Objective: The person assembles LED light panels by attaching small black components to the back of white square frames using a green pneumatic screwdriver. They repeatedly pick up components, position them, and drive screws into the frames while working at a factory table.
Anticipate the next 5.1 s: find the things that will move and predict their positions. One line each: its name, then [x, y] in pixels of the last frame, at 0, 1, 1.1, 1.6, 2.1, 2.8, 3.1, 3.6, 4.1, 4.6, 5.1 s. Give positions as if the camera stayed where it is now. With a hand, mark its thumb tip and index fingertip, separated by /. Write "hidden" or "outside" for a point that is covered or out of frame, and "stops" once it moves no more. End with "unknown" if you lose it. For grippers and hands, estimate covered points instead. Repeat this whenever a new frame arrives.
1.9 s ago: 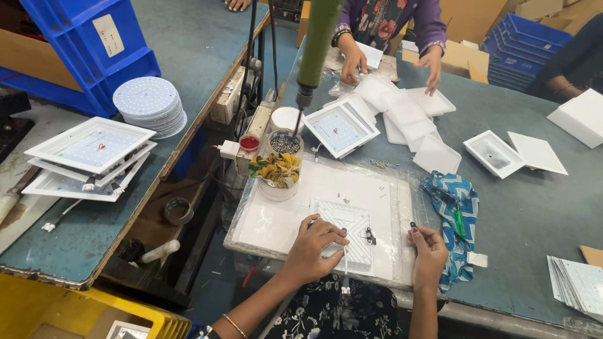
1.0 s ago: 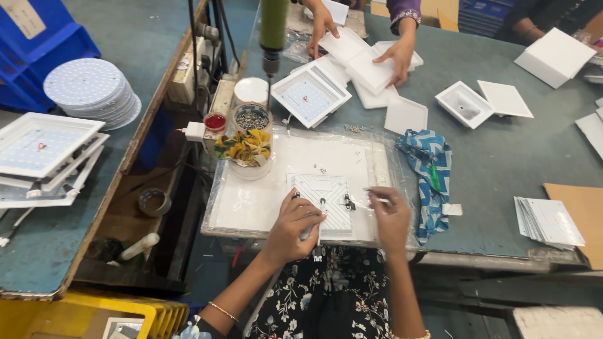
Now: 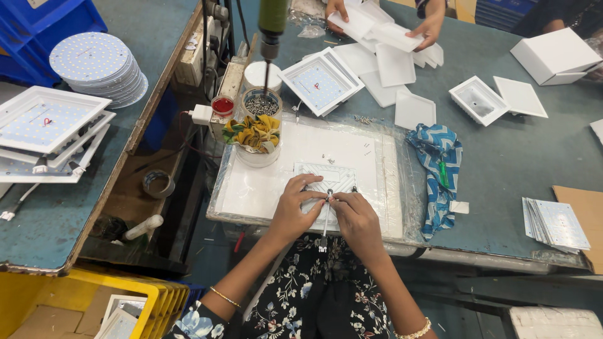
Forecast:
green pneumatic screwdriver: [273, 9] [273, 9] [273, 9] [273, 9] outside [369, 96] [365, 104] [363, 110] [343, 115] [320, 126] [308, 133]
right hand: [336, 208]/[331, 201] [337, 208]/[335, 203] [338, 208]/[335, 203] [301, 6]/outside outside [435, 114]/[379, 119] [433, 122]/[380, 127] [453, 126]/[379, 134] [448, 124]/[376, 131] [453, 117]/[375, 131] [460, 116]/[381, 130]

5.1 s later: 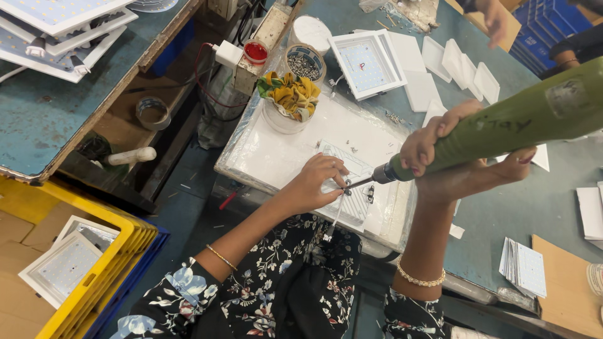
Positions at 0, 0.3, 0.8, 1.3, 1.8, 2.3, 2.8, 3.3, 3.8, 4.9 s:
green pneumatic screwdriver: [485, 132] [476, 132] [468, 150] [499, 195] outside hidden hidden hidden hidden hidden
white square LED panel: [343, 184] [343, 184] [343, 184] [343, 184] [343, 191] [405, 115] [373, 64] [382, 71] stops
white square LED panel: [57, 8] [57, 8] [57, 8] [57, 8] [57, 8] [57, 8] [57, 8] [57, 8] outside [353, 194]
left hand: [339, 193]/[339, 188] [341, 194]/[339, 189] [332, 169]/[342, 151] [329, 170]/[338, 157] [334, 220]/[352, 215] [366, 97]/[378, 99] [342, 52]/[348, 62] [318, 152]/[298, 110] [75, 17]/[74, 16] [310, 188]/[317, 186]
right hand: [547, 158]/[446, 143] [543, 158]/[445, 141] [436, 127]/[446, 129] [445, 130]/[456, 127] [493, 105]/[489, 89] [407, 203]/[394, 202] [410, 198]/[392, 199] [410, 198]/[395, 201] [413, 197]/[395, 203] [398, 193]/[382, 178]

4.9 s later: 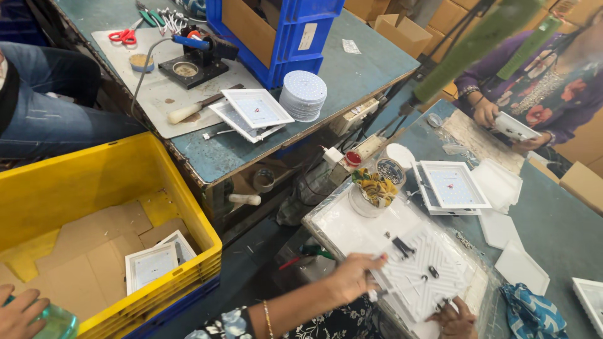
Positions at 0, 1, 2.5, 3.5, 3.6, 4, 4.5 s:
green pneumatic screwdriver: [466, 49] [466, 49] [466, 49] [466, 49] [466, 49] [475, 66] outside
white square LED panel: [421, 275] [415, 266] [426, 282] [425, 252] stops
small black cable clamp: [433, 272] [418, 258] [434, 276] [416, 253] stops
left hand: [382, 259]/[388, 261] [397, 263]/[404, 244] [455, 260]/[447, 270] [408, 259]/[413, 232] [409, 260]/[414, 232] [405, 256]/[410, 239] [403, 266]/[410, 239]
right hand: [469, 304]/[452, 285] [438, 287]/[440, 293] [447, 305]/[437, 292] [463, 155]/[457, 156] [476, 102]/[484, 93] [496, 70]/[469, 63] outside/[559, 206]

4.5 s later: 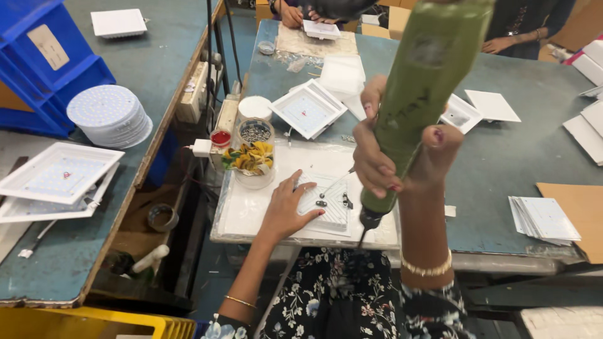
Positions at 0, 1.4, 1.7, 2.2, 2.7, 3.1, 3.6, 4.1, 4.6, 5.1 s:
green pneumatic screwdriver: [413, 104] [366, 123] [367, 118] [366, 110] [357, 112] [357, 112] [351, 112] [352, 111] [351, 49] [253, 17]
left hand: [322, 212]/[313, 185] [321, 213]/[322, 207] [321, 212]/[322, 206] [321, 212]/[322, 206] [322, 212]/[321, 206] [322, 212]/[321, 206] [323, 212]/[321, 208] [322, 212]/[320, 206] [312, 200]/[314, 191] [311, 201]/[309, 192]
right hand: [437, 126]/[371, 111] [347, 140]/[345, 127] [343, 132]/[346, 123] [344, 125]/[347, 116] [337, 130]/[340, 119] [342, 133]/[343, 119] [329, 125]/[337, 120] [331, 119]/[339, 115] [336, 69]/[338, 60] [318, 200]/[317, 193]

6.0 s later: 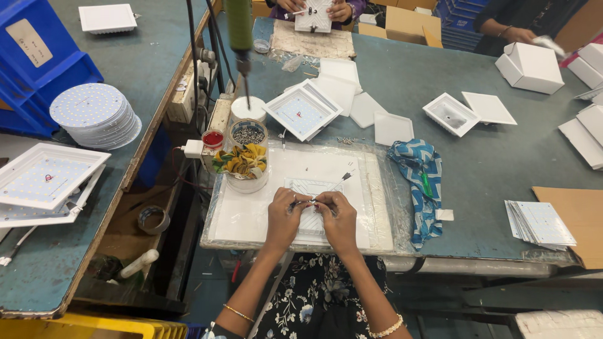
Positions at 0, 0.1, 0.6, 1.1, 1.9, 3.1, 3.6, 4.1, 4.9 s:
green pneumatic screwdriver: [238, 15] [238, 15] [238, 15] [238, 15] [215, 6] [285, 120] [287, 120] [288, 122] [291, 57]
small black cable clamp: [313, 202] [313, 202] [313, 202] [303, 194] [253, 207] stops
left hand: [307, 203]/[308, 199] [306, 203]/[308, 198] [306, 205]/[309, 199] [301, 200]/[300, 198] [260, 211]/[256, 202] [257, 210]/[255, 204] [256, 210]/[254, 203] stops
right hand: [319, 204]/[319, 199] [319, 204]/[319, 199] [319, 204]/[319, 200] [308, 200]/[310, 197] outside [317, 123]/[272, 129] [312, 126]/[269, 135] [310, 126]/[264, 140] [306, 63]/[263, 72]

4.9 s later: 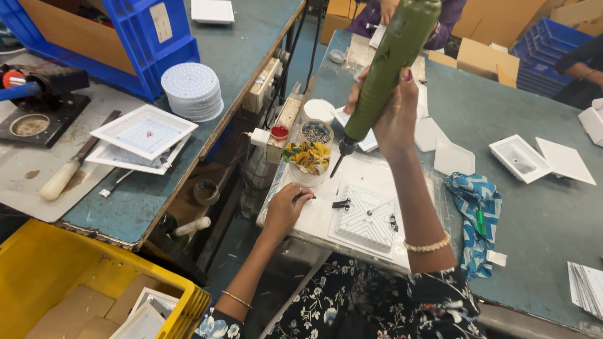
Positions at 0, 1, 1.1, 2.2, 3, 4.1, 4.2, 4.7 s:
green pneumatic screwdriver: [386, 71] [338, 60] [338, 60] [338, 60] [338, 60] [381, 58] [401, 59] [466, 116]
small black cable clamp: [309, 196] [416, 224] [417, 222] [369, 221] [368, 214] stops
left hand: [309, 197]/[309, 194] [385, 210]/[382, 205] [376, 211]/[374, 206] [368, 238]/[368, 229] [365, 217]/[365, 213] stops
right hand: [411, 77]/[364, 79] [417, 227]/[419, 224] [416, 225]/[419, 222] [375, 223]/[374, 216] [376, 220]/[372, 215] [441, 20]/[405, 32] [466, 19]/[431, 30] [499, 129]/[438, 113]

